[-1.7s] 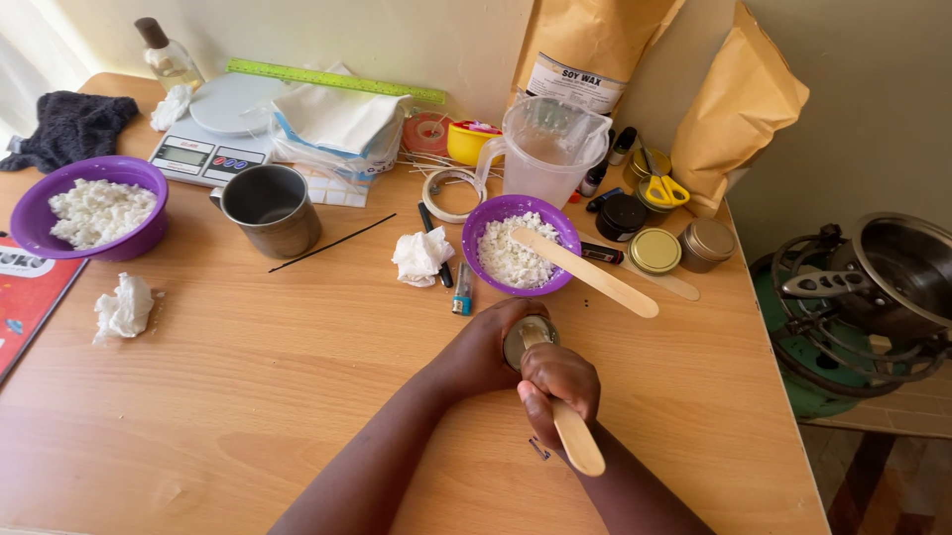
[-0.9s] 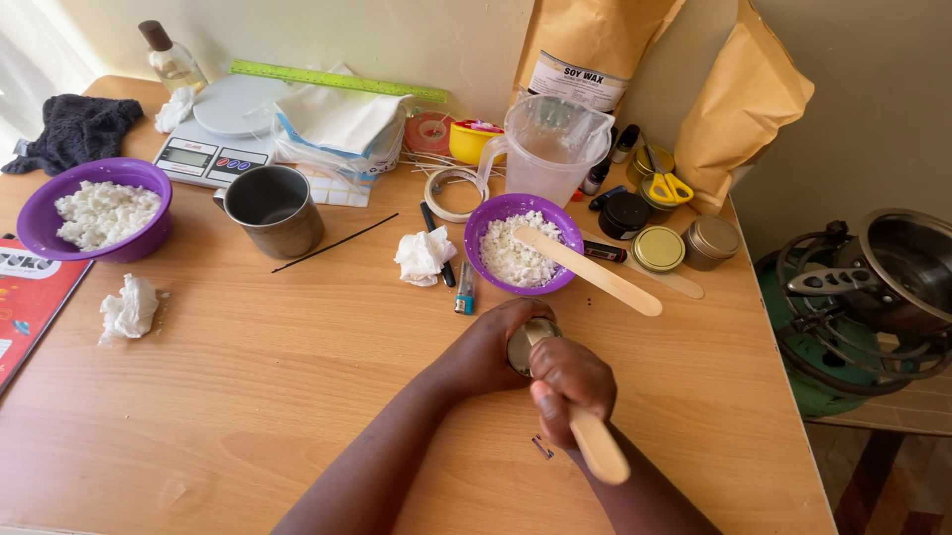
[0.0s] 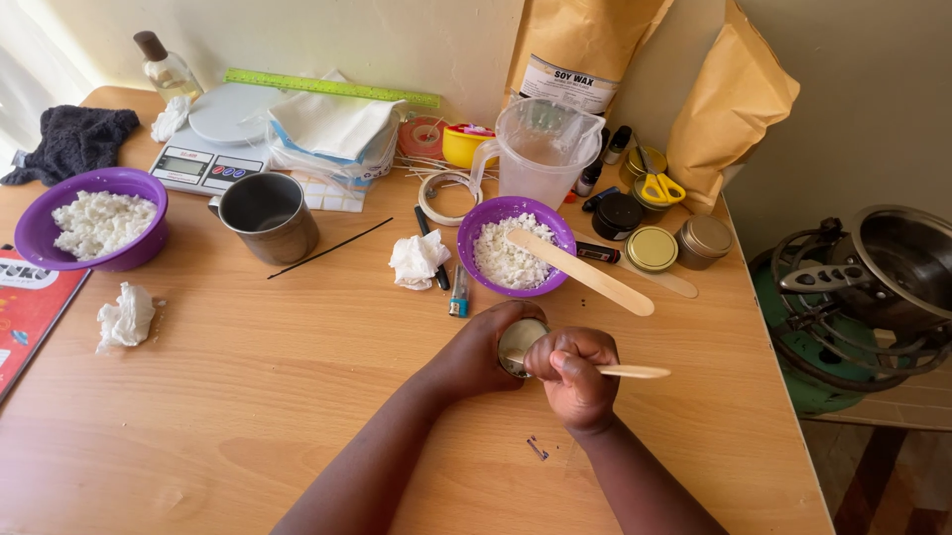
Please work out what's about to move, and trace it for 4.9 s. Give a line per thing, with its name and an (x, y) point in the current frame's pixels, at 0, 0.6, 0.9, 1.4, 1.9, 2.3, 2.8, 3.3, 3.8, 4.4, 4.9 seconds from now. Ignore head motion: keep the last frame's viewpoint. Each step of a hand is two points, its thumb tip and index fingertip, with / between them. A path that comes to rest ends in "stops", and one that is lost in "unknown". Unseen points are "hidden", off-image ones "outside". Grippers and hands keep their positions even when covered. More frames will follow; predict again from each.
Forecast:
small round metal candle tin with wax: (524, 346) (526, 348) (526, 343) (525, 345) (527, 339) (498, 311) (487, 309) (486, 308) (482, 297) (443, 277) (522, 382)
wooden craft stick: (586, 367) (576, 403) (535, 399) (593, 385) (571, 411) (552, 383) (584, 333) (577, 321) (541, 326) (594, 306) (586, 313)
left hand: (522, 371)/(548, 316) (525, 373)/(548, 321) (519, 360)/(542, 335) (527, 369)/(543, 326) (532, 360)/(543, 312) (506, 315)/(500, 276) (489, 306)/(495, 269) (474, 312)/(494, 268) (478, 299)/(480, 258) (461, 293)/(421, 248) (523, 439)/(537, 358)
right hand: (547, 359)/(577, 378) (532, 375)/(547, 400) (498, 383)/(536, 404) (556, 359)/(560, 378) (533, 389)/(546, 410) (532, 355)/(512, 352) (568, 311)/(539, 321) (575, 292)/(539, 306) (551, 305)/(525, 307) (596, 284)/(582, 268) (579, 295)/(579, 276)

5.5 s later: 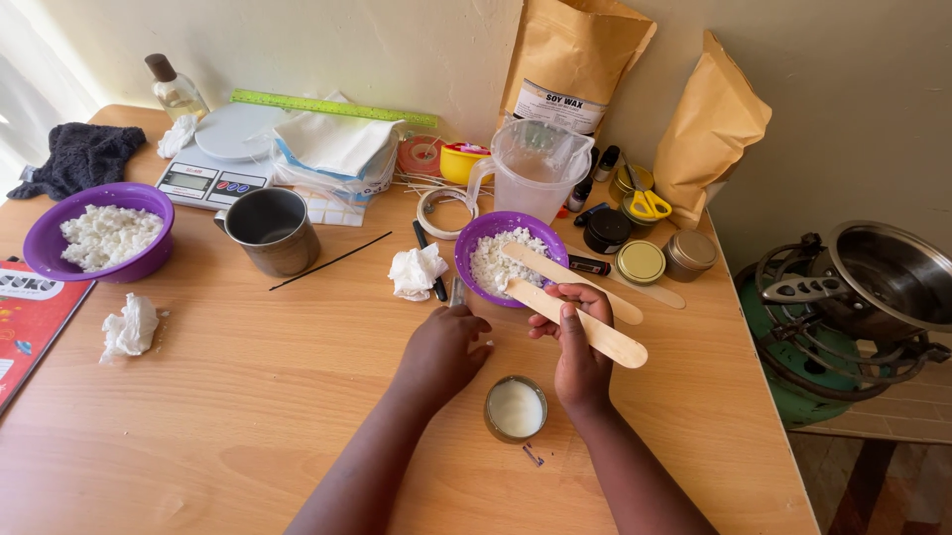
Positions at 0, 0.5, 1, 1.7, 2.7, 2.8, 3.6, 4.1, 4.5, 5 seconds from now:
wooden craft stick: (576, 322) (576, 323) (572, 320) (578, 320) (515, 331) (517, 328) (484, 311) stops
wooden craft stick: (571, 281) (571, 281) (571, 281) (571, 281) (571, 281) (571, 281) (572, 274) (529, 275) (519, 283) (534, 276)
left hand: (488, 349)/(488, 333) (480, 301)/(477, 296) (480, 274)/(501, 255) (473, 301)/(487, 257) (511, 303)/(505, 320) (503, 305)/(497, 321) (491, 314)/(499, 304) (489, 319)/(500, 296) (487, 319)/(498, 287) (486, 323)/(498, 284)
right hand: (570, 308)/(566, 291) (569, 307)/(565, 290) (562, 309)/(561, 291) (566, 314)/(571, 291) (501, 366)/(504, 321) (516, 391)/(509, 323) (586, 298)/(588, 298) (547, 297)/(536, 288) (545, 304)/(529, 295) (558, 296)/(543, 292)

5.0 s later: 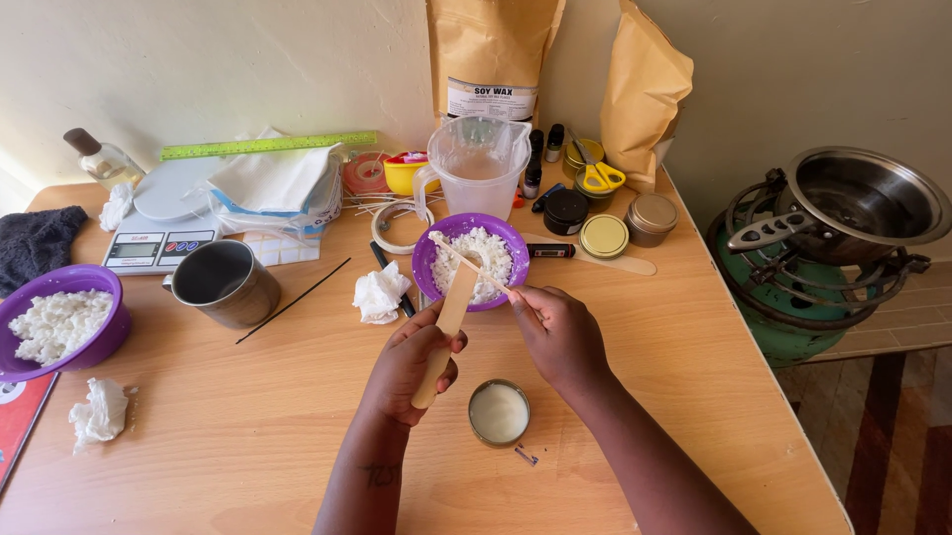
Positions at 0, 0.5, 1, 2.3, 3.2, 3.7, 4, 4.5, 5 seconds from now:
small round metal candle tin with wax: (498, 413) (498, 413) (498, 413) (498, 413) (498, 413) (498, 413) (498, 413) (501, 402) (498, 375)
wooden craft stick: (446, 333) (442, 333) (442, 324) (438, 323) (407, 303) (471, 342) (490, 356) (568, 322) (559, 360)
left hand: (449, 339)/(459, 295) (444, 341)/(455, 297) (443, 338)/(451, 291) (448, 338)/(431, 304) (417, 309)/(420, 302) (468, 331)/(488, 344) (462, 342)/(484, 357) (506, 451)/(505, 377) (506, 399)/(502, 341)
right hand: (518, 297)/(504, 295) (516, 294)/(503, 294) (525, 291)/(514, 288) (504, 302)/(496, 292) (558, 276)/(563, 260) (485, 334)/(467, 313) (493, 336)/(481, 334) (540, 330)/(549, 319) (582, 327)/(547, 355)

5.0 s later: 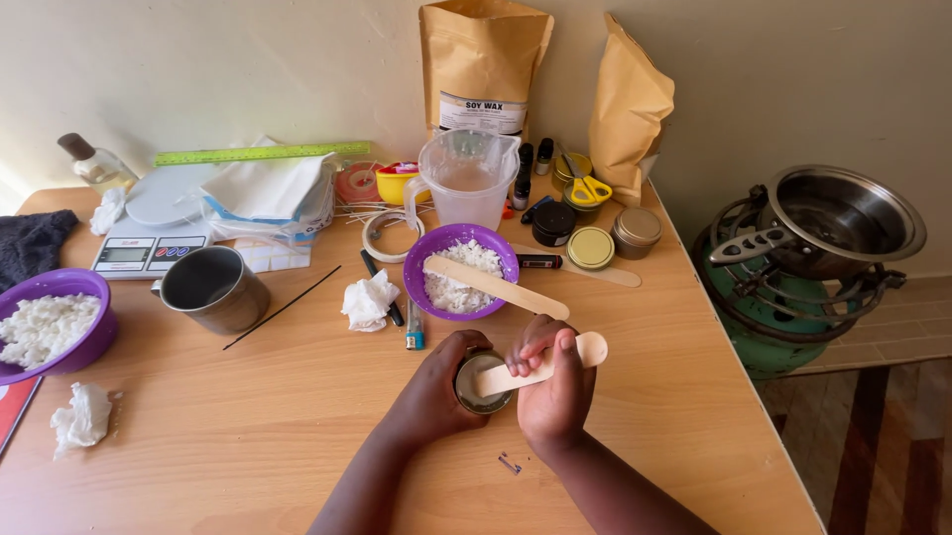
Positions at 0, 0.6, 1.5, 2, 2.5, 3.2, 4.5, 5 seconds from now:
small round metal candle tin with wax: (483, 382) (481, 376) (479, 380) (476, 380) (459, 363) (455, 363) (460, 366) (460, 370)
wooden craft stick: (540, 367) (541, 364) (534, 354) (535, 365) (514, 355) (496, 397) (510, 383) (511, 375)
left hand: (491, 406)/(488, 349) (483, 404)/(492, 346) (486, 403)/(496, 348) (475, 406)/(492, 345) (471, 382)/(471, 332) (471, 376)/(469, 340) (479, 403)/(478, 340) (479, 406)/(479, 343)
right hand: (562, 335)/(529, 362) (569, 327)/(544, 369) (533, 320)/(535, 360) (525, 329)/(531, 380) (487, 335)/(496, 366) (469, 354)/(467, 398) (463, 377)/(492, 406) (463, 388)/(499, 409)

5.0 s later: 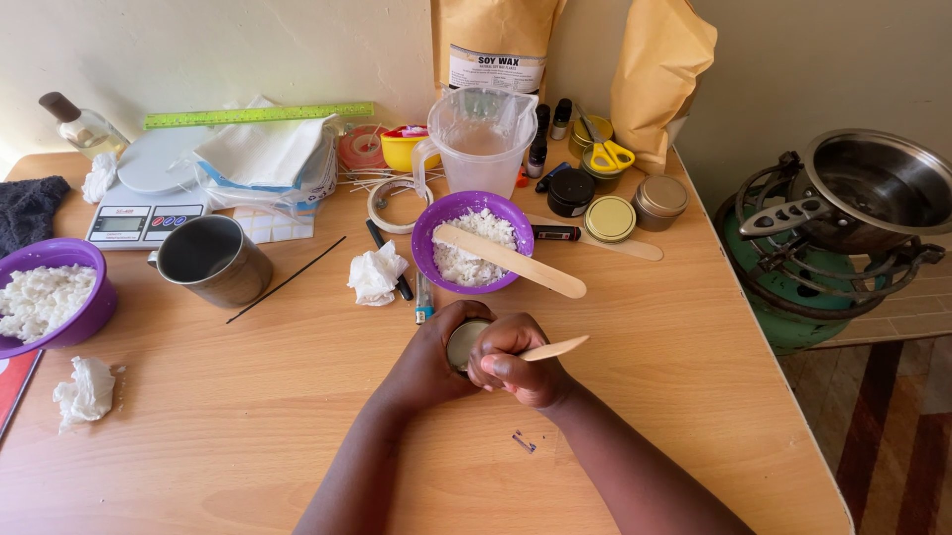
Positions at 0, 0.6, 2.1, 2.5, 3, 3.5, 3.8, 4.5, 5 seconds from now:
small round metal candle tin with wax: (472, 348) (476, 351) (471, 347) (473, 350) (484, 355) (491, 355) (491, 355) (489, 350) (487, 344)
wooden craft stick: (527, 355) (530, 319) (524, 344) (524, 340) (541, 329) (549, 310) (554, 307) (555, 321) (538, 296)
left hand: (491, 385)/(491, 319) (476, 381)/(485, 326) (471, 378)/(486, 318) (475, 378)/(492, 314) (483, 377)/(499, 321) (489, 372)/(504, 324) (488, 371)/(503, 323) (486, 375)/(498, 320) (502, 383)/(497, 313)
right hand: (476, 369)/(514, 390) (482, 310)/(483, 318) (545, 344)/(526, 377) (515, 332)/(529, 375) (526, 296)/(513, 351) (552, 257)/(534, 313) (561, 252)/(542, 310) (589, 267)/(554, 311) (518, 283)/(501, 307)

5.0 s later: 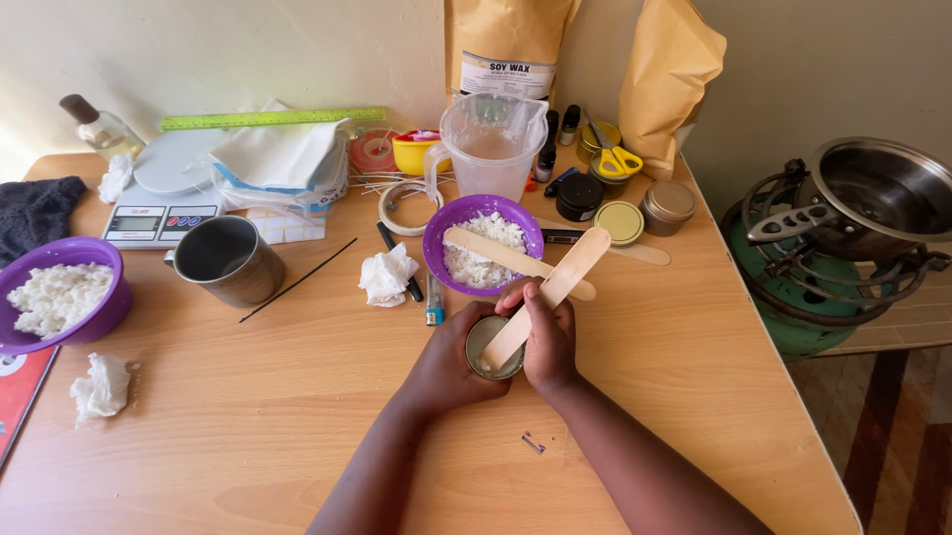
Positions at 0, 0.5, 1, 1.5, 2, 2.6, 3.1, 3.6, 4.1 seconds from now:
wooden craft stick: (546, 299) (542, 300) (543, 298) (548, 297) (561, 290) (570, 285) (573, 287) (573, 298) (568, 298)
right hand: (527, 286)/(510, 309) (508, 299)/(508, 316) (510, 299)/(510, 314) (512, 300)/(511, 314) (526, 295)/(522, 306) (534, 292)/(531, 302) (536, 297)/(528, 302) (540, 306)/(532, 307) (534, 311)/(526, 306)

